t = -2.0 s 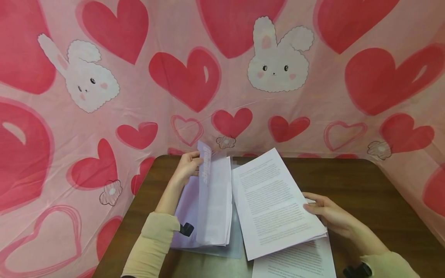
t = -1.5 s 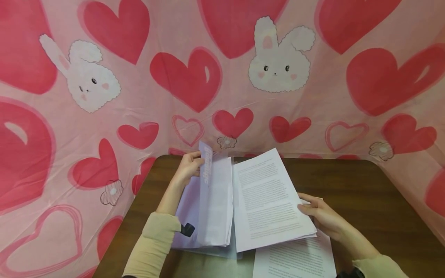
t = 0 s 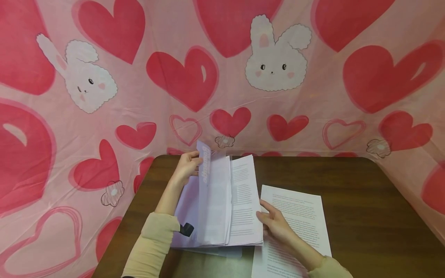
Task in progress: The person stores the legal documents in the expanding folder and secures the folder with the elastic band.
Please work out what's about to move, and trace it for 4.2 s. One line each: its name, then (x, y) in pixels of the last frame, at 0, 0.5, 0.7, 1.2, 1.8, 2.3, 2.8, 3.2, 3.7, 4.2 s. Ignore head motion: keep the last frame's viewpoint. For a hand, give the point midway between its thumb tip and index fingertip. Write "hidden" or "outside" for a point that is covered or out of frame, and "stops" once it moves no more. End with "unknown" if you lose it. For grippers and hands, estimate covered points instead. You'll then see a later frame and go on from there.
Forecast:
stack of printed documents: (242, 200) (238, 200) (237, 200) (234, 201) (232, 201) hidden hidden hidden hidden hidden
right hand: (257, 208) (247, 210) (244, 211) (236, 212) (234, 216) (263, 214) (279, 213) (286, 212) (296, 209) (316, 208)

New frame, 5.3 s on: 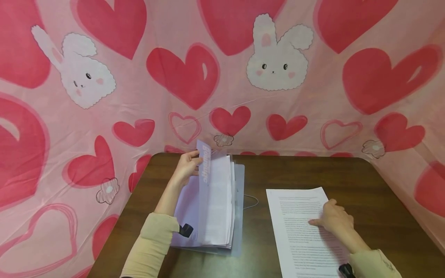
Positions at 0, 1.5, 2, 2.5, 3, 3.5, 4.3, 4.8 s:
stack of printed documents: (309, 233) hidden hidden hidden (273, 206) (276, 213) (279, 220) (280, 222)

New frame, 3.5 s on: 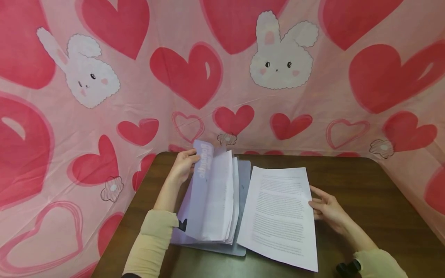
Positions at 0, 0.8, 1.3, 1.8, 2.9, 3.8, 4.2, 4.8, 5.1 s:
stack of printed documents: (280, 213) (283, 220) (283, 222) (284, 224) (259, 204) (250, 207) (246, 207) stops
left hand: (197, 154) (196, 154) (197, 153) (198, 155) (201, 155) (201, 155) (203, 156) (205, 157) (206, 157)

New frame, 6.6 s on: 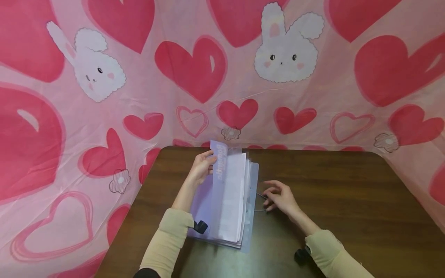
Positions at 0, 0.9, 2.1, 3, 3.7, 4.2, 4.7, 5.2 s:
left hand: (215, 154) (232, 164) (254, 176) (227, 186) (203, 193) (201, 194) unknown
right hand: (265, 190) (269, 205) (271, 205) (270, 205) (270, 205) (269, 205) (264, 204) (261, 199)

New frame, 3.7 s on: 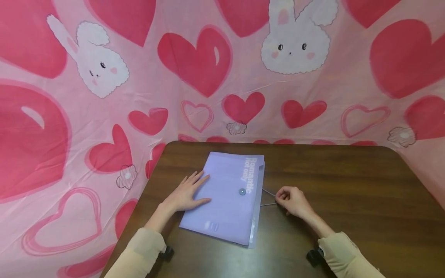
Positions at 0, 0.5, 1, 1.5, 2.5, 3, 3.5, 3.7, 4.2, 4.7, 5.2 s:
right hand: (277, 202) (276, 202) (271, 201) (268, 196) (255, 196) (254, 199) (251, 199) (250, 198) (250, 196) (245, 191) (241, 190)

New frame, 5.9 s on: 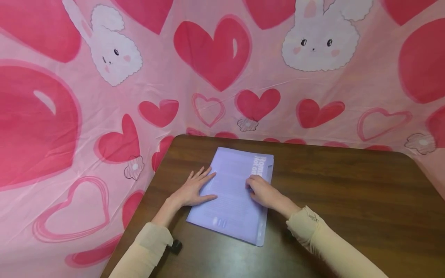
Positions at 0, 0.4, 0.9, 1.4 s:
right hand: (249, 192) (250, 193) (251, 193) (260, 200)

